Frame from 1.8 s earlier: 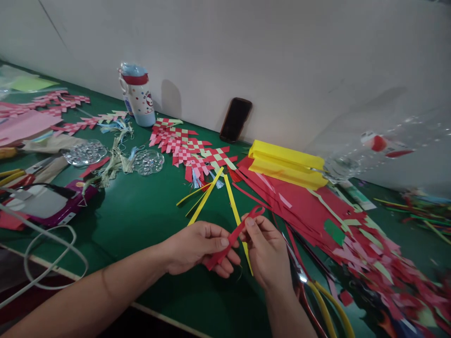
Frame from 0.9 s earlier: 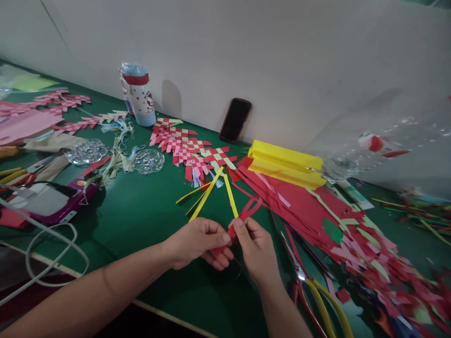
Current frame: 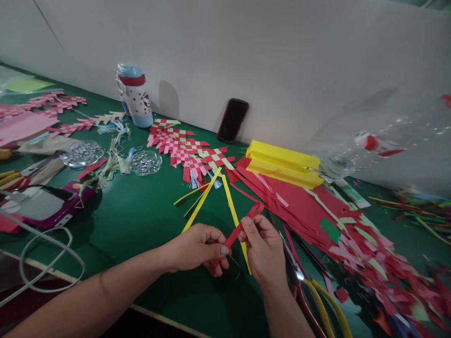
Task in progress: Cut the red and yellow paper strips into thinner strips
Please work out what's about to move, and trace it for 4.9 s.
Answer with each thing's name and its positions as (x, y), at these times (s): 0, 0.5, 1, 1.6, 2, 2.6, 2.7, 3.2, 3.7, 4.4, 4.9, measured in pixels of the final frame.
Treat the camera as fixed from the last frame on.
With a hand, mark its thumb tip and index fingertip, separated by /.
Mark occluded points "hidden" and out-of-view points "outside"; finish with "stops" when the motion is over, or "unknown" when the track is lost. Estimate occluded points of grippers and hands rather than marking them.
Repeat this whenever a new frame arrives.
red paper strip: (237, 232) (232, 232) (230, 237) (231, 239) (229, 235) (231, 236) (231, 236) (224, 225) (207, 210) (214, 205) (214, 205)
yellow paper strip: (236, 220) (236, 220) (236, 220) (236, 220) (236, 220) (236, 220) (236, 220) (236, 220) (236, 220) (236, 220) (244, 212)
left hand: (239, 249)/(226, 256) (239, 249)/(229, 255) (236, 246)/(229, 257) (234, 247)/(229, 260) (232, 242)/(227, 252) (229, 246)/(225, 256) (229, 245)/(226, 255) (220, 231)/(219, 240) (205, 215)/(207, 214) (199, 204)/(208, 195) (208, 214)/(220, 208)
right hand: (244, 217)/(246, 227) (237, 219)/(240, 230) (241, 217)/(242, 224) (249, 217)/(248, 224) (231, 225)/(229, 222) (250, 217)/(249, 222) (251, 217)/(249, 223) (253, 213)/(249, 208) (267, 247)/(264, 235) (237, 216)/(242, 209) (254, 214)/(249, 216)

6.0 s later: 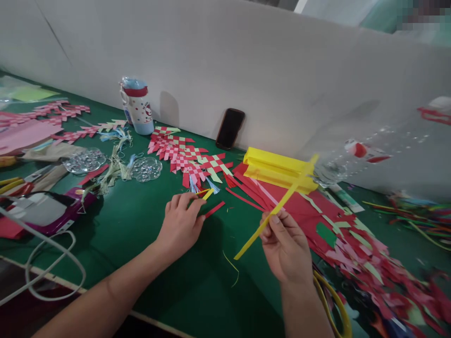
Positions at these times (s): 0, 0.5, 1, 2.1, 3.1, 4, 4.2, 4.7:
yellow paper strip: (278, 208) (237, 224) (237, 243) (224, 237) (228, 231) (231, 233) (230, 234) (229, 229)
left hand: (201, 213)/(204, 202) (205, 217)/(215, 201) (228, 239)/(239, 245) (234, 243)/(231, 252) (234, 242)/(230, 250) (226, 245)/(225, 256) (225, 244)/(226, 255) (226, 235)/(221, 249)
right hand: (269, 217)/(269, 218) (235, 225)/(235, 231) (241, 233)/(240, 238) (236, 220)/(238, 222) (226, 224)/(230, 241) (235, 220)/(232, 225) (235, 220)/(233, 227) (223, 225)/(223, 235)

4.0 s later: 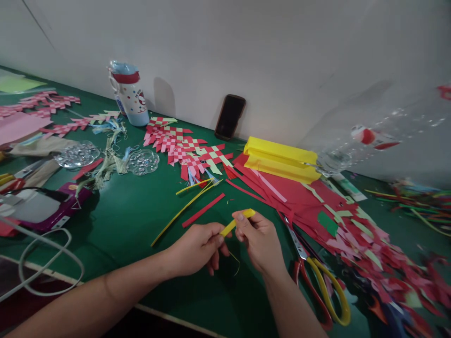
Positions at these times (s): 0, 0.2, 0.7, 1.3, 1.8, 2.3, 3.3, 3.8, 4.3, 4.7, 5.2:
yellow paper strip: (232, 225) (231, 226) (230, 222) (228, 222) (227, 220) (232, 222) (225, 234) (225, 234) (231, 227) (233, 225) (228, 221)
red paper strip: (247, 192) (247, 192) (247, 192) (247, 192) (247, 192) (247, 192) (247, 192) (247, 192) (247, 192) (239, 198) (262, 208)
left hand: (227, 237)/(227, 248) (226, 237)/(227, 247) (226, 227)/(222, 241) (222, 228)/(220, 241) (220, 224)/(216, 238) (217, 226)/(213, 238) (201, 214)/(196, 210) (200, 211)/(196, 214) (223, 235)/(226, 228) (221, 259)/(231, 256) (220, 252)/(227, 248)
right hand: (236, 212)/(233, 217) (236, 212)/(234, 219) (224, 217)/(224, 228) (238, 211)/(230, 217) (229, 215)/(226, 221) (225, 219)/(226, 224) (241, 210)/(241, 204) (242, 210)/(239, 202) (256, 206)/(252, 192) (247, 196)/(242, 188) (221, 185)/(216, 186)

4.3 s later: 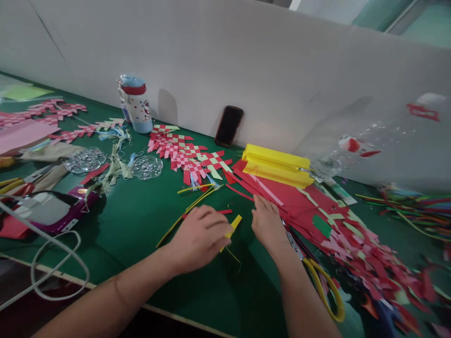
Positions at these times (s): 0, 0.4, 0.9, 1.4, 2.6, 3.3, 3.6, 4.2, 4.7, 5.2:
yellow paper strip: (232, 229) (233, 228) (228, 223) (221, 212) stops
yellow paper strip: (183, 215) (183, 215) (183, 211) (223, 164) (226, 201) (219, 211) (216, 207) (235, 227) (243, 225) (244, 224)
red paper strip: (245, 195) (239, 201) (260, 210) (246, 221) (273, 224) stops
left hand: (225, 235)/(227, 229) (223, 259)/(232, 257) (222, 253)/(228, 249) (215, 225)/(228, 225) (219, 211)/(230, 206) (219, 224)/(230, 205) (224, 224)/(229, 205) (236, 243)/(233, 253) (236, 242)/(232, 243) (238, 238)/(229, 238)
right hand: (255, 209)/(250, 196) (246, 200)/(241, 192) (221, 190)/(217, 190) (247, 204)/(245, 204) (216, 231)/(218, 241) (214, 229)/(215, 237) (213, 231)/(215, 238) (229, 233)/(226, 220) (255, 211)/(252, 212) (258, 209)/(256, 212)

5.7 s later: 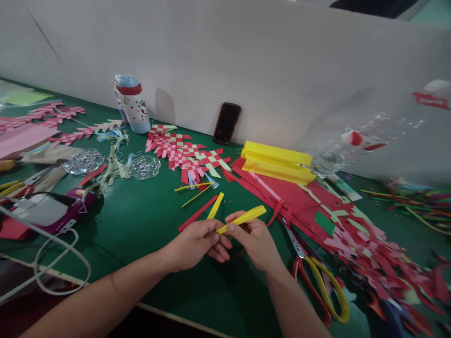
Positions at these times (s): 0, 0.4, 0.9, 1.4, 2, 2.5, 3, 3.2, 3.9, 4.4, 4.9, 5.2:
yellow paper strip: (242, 219) (243, 219) (237, 224) (228, 222) (227, 226) (230, 223) (202, 201) (201, 201) (193, 203) stops
red paper strip: (271, 220) (271, 220) (271, 220) (271, 220) (271, 220) (271, 220) (271, 220) (254, 237) (231, 237) (233, 237) (228, 246) (224, 244)
left hand: (231, 233)/(227, 240) (230, 235)/(224, 243) (232, 238)/(224, 247) (222, 227)/(219, 244) (221, 229)/(218, 245) (216, 227)/(211, 241) (192, 205)/(191, 215) (193, 203)/(192, 209) (213, 232)/(229, 218) (236, 237)/(240, 251) (240, 248)/(236, 248) (235, 237)/(230, 249)
right hand: (227, 224)/(227, 220) (225, 222)/(224, 229) (240, 215)/(242, 224) (233, 217)/(234, 221) (235, 216)/(234, 224) (248, 209)/(242, 216) (273, 229)/(260, 222) (262, 229)/(256, 231) (234, 247)/(234, 251) (240, 226)/(238, 226) (239, 216)/(244, 210) (225, 229)/(224, 225)

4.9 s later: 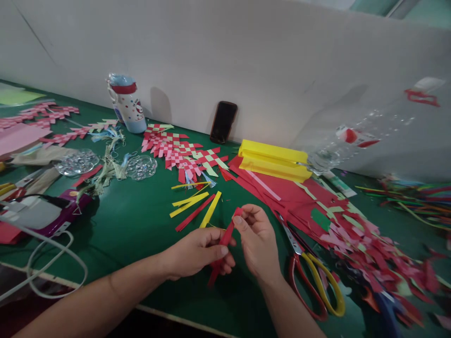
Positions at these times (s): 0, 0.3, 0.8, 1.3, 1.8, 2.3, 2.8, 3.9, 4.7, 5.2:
red paper strip: (223, 245) (219, 243) (233, 218) (236, 217) (240, 215) (243, 214) (245, 214) (241, 209) (234, 208) (240, 214)
left hand: (237, 247)/(233, 247) (232, 235)/(228, 247) (234, 244)/(229, 246) (230, 228)/(230, 244) (230, 231)/(223, 246) (231, 234)/(226, 234) (229, 228)/(225, 236) (231, 237)/(228, 233) (230, 233)/(223, 238) (229, 241)/(225, 243)
right hand: (236, 215)/(241, 208) (222, 228)/(221, 224) (228, 220)/(227, 228) (228, 220)/(225, 230) (221, 227)/(222, 226) (229, 219)/(229, 232) (229, 219)/(224, 225) (228, 220)/(229, 230) (225, 221)/(229, 234) (232, 217)/(231, 226)

